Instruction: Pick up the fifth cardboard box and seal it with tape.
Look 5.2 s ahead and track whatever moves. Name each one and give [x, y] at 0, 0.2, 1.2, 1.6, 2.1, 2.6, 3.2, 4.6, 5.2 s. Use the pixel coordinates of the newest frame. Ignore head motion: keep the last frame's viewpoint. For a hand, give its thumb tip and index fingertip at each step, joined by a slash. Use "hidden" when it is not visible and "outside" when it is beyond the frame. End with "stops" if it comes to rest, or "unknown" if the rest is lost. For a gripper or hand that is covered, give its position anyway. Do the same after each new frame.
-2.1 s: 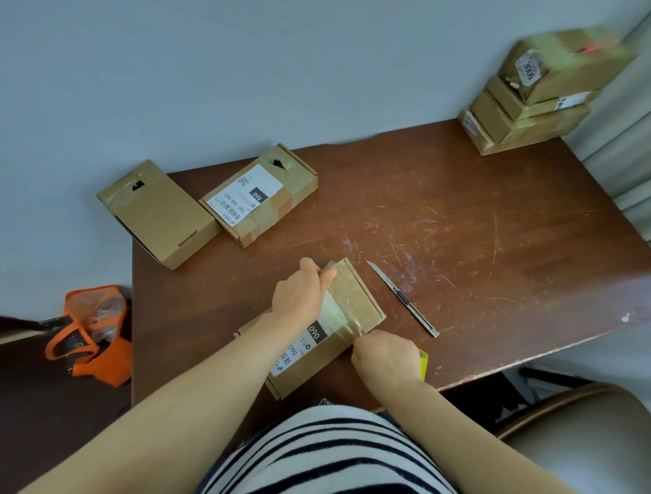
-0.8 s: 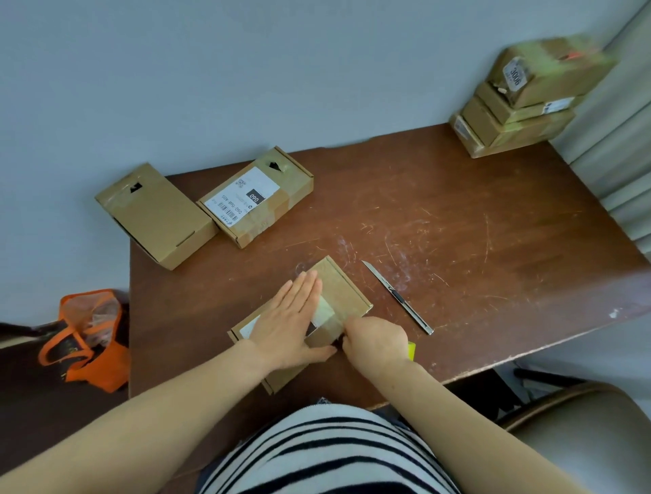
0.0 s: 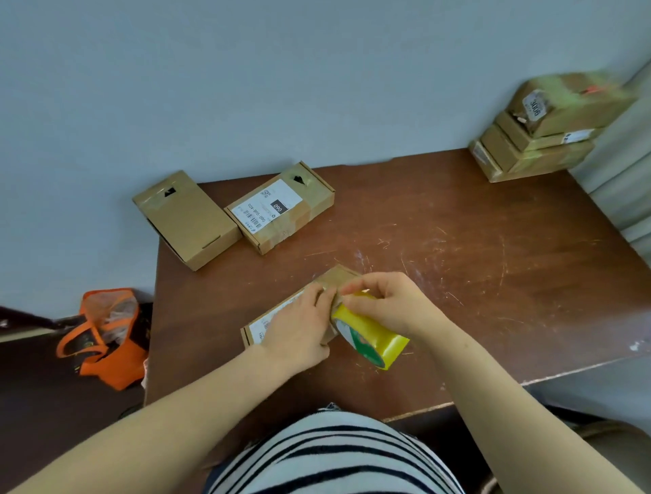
flat cardboard box with shipping label: [303, 314] [301, 303] [293, 285] [295, 288] [294, 313] [297, 308] [302, 308] [299, 312] [293, 296]
yellow roll of packing tape: [369, 334] [344, 303] [336, 317] [337, 315] [318, 285] [349, 317] [374, 362] [368, 358] [351, 306]
left hand: [330, 334]/[337, 276] [326, 303]/[321, 250] [320, 305]/[336, 243] [306, 291]/[325, 242] [324, 340]/[285, 257] [317, 343]/[285, 261] [318, 346]/[293, 261] [330, 319]/[328, 271] [317, 305]/[319, 258]
right hand: [342, 298]/[337, 294] [334, 283]/[326, 255] [324, 283]/[317, 283] [321, 282]/[317, 285] [302, 256]/[302, 242] [330, 301]/[324, 296] [342, 322]/[338, 328] [340, 323]/[341, 339] [329, 278]/[321, 257]

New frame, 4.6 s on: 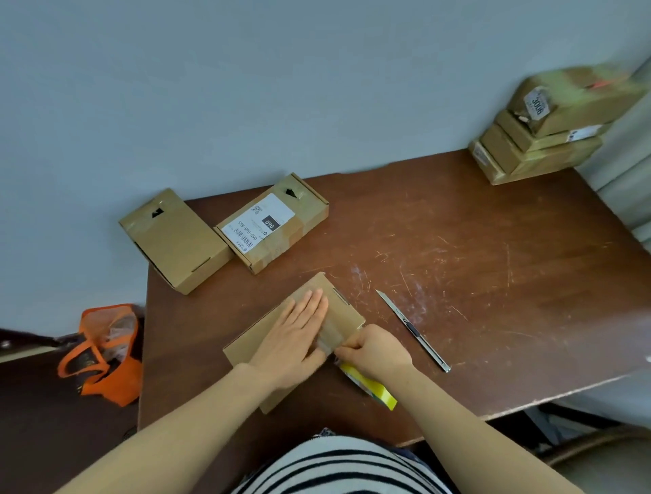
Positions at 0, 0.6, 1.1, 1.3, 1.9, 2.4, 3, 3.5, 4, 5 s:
flat cardboard box with shipping label: [294, 339] [286, 321] [299, 322] [303, 326] [306, 326] [291, 331] [290, 313] [296, 316] stops
yellow roll of packing tape: [368, 385] [345, 340] [349, 353] [354, 356] [354, 364] [313, 295] [328, 319] [367, 387] stops
left hand: [327, 346]/[323, 293] [312, 333]/[313, 282] [320, 332]/[313, 290] [324, 336]/[315, 306] [323, 343]/[344, 294] [303, 302]/[291, 268] [310, 351]/[281, 283] [310, 356]/[284, 284] [310, 358]/[283, 286] [358, 308]/[320, 267]
right hand: [338, 348]/[340, 364] [321, 311]/[313, 287] [328, 316]/[324, 283] [333, 317]/[338, 275] [334, 328]/[368, 278] [305, 282]/[306, 275] [312, 293]/[317, 281] [335, 342]/[339, 355] [333, 343]/[333, 360] [342, 353]/[327, 351]

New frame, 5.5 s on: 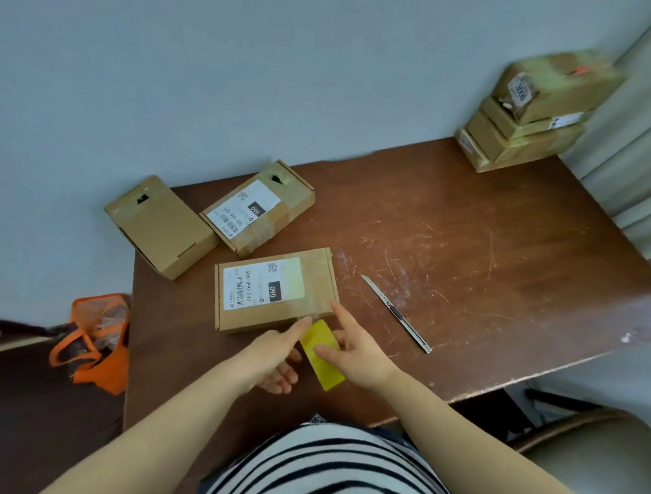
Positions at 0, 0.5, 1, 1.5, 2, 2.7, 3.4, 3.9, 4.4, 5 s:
yellow roll of packing tape: [323, 353] [318, 358] [313, 360] [313, 362] [312, 362] [311, 366] [278, 380] [270, 376] [306, 329] [338, 307]
silver utility knife: [397, 314] [394, 310] [363, 299] [354, 309] [366, 326] [382, 326] [398, 326] stops
left hand: [308, 319]/[301, 363] [308, 326]/[312, 328] [305, 326]/[298, 331] [304, 329]/[297, 331] [302, 329]/[293, 334] [305, 331]/[303, 331] [280, 337]/[281, 336] [269, 331]/[270, 323] [293, 294]/[292, 293] [321, 232]/[326, 239]
right hand: [316, 346]/[334, 299] [397, 319]/[401, 296] [359, 299]/[352, 302] [356, 307]/[353, 314] [361, 325]/[360, 323] [300, 311]/[286, 284] [298, 324]/[298, 302] [307, 320]/[282, 300] [303, 354]/[322, 358] [326, 291]/[331, 306]

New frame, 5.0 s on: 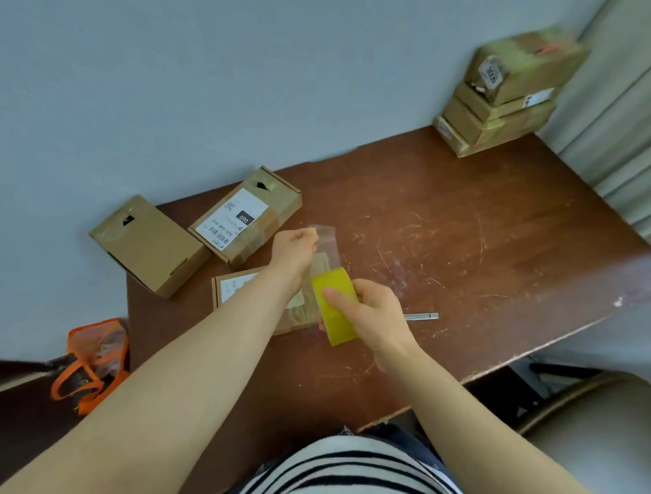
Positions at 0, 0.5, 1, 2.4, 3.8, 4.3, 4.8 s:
yellow roll of packing tape: [337, 306] [332, 304] [327, 313] [328, 308] [324, 311] [327, 326] [349, 387]
left hand: [311, 234]/[317, 239] [308, 229]/[311, 234] [316, 232]/[313, 240] [315, 246]/[295, 243] [291, 297]/[303, 253] [323, 323]/[300, 256] [319, 327]/[309, 260]
right hand: [323, 291]/[329, 305] [328, 290]/[330, 303] [326, 296]/[317, 283] [328, 292]/[325, 284] [320, 283]/[321, 285] [324, 313]/[312, 294] [327, 345]/[316, 351]

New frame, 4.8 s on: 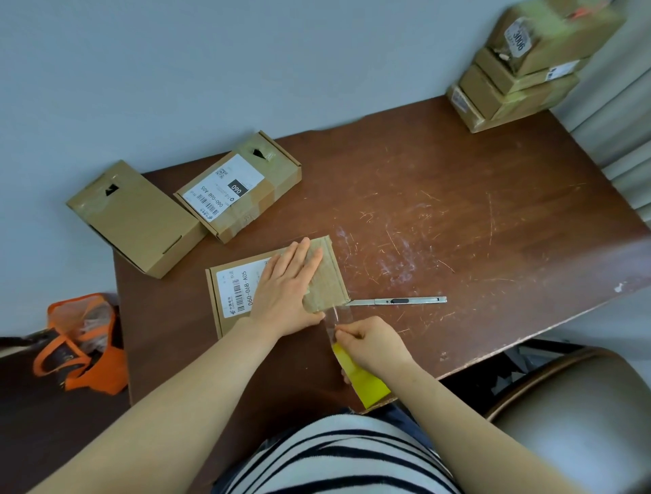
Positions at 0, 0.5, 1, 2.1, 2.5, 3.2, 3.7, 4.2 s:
flat cardboard box with shipping label: [277, 286] [276, 287] [277, 293] [259, 296] [258, 289] [258, 304] [251, 295] [252, 290]
yellow roll of packing tape: [361, 373] [360, 369] [359, 369] [329, 290] [335, 311] [330, 299] [288, 255] [341, 350]
left hand: [327, 311]/[318, 241] [360, 255]/[330, 217] [354, 274]/[327, 234] [300, 301]/[280, 225] [299, 285]/[284, 228] [295, 279]/[310, 218] [301, 324]/[256, 245] [296, 312]/[254, 242]
right hand: [338, 331]/[326, 336] [347, 328]/[329, 325] [349, 337]/[326, 339] [303, 262]/[301, 250] [317, 280]/[312, 284] [312, 268]/[305, 270] [263, 227]/[261, 209] [322, 313]/[311, 307]

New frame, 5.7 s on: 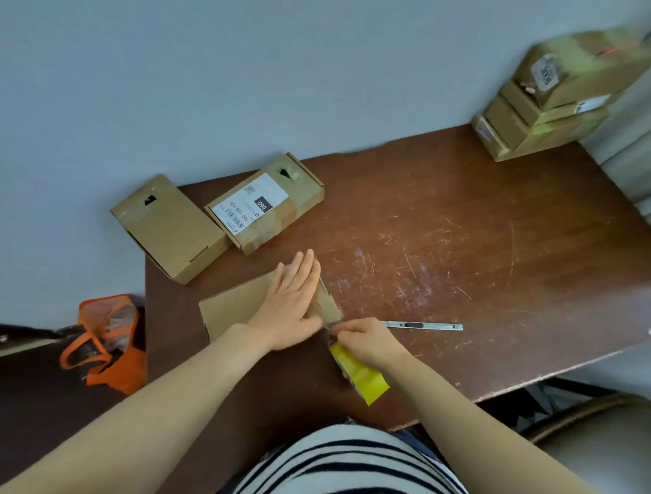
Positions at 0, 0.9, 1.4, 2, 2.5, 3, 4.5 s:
yellow roll of packing tape: [359, 372] [348, 338] [329, 311] [296, 268] [358, 392] [364, 381] [361, 379]
left hand: [320, 312]/[317, 254] [313, 305]/[305, 257] [307, 290]/[323, 247] [311, 349]/[277, 270] [310, 338]/[275, 267] [335, 269]/[288, 241] [341, 354]/[345, 357]
right hand: [343, 337]/[326, 336] [338, 305]/[331, 311] [320, 286]/[317, 289] [282, 252]/[292, 227] [343, 351]/[328, 350] [336, 339]/[330, 354] [398, 316]/[396, 291]

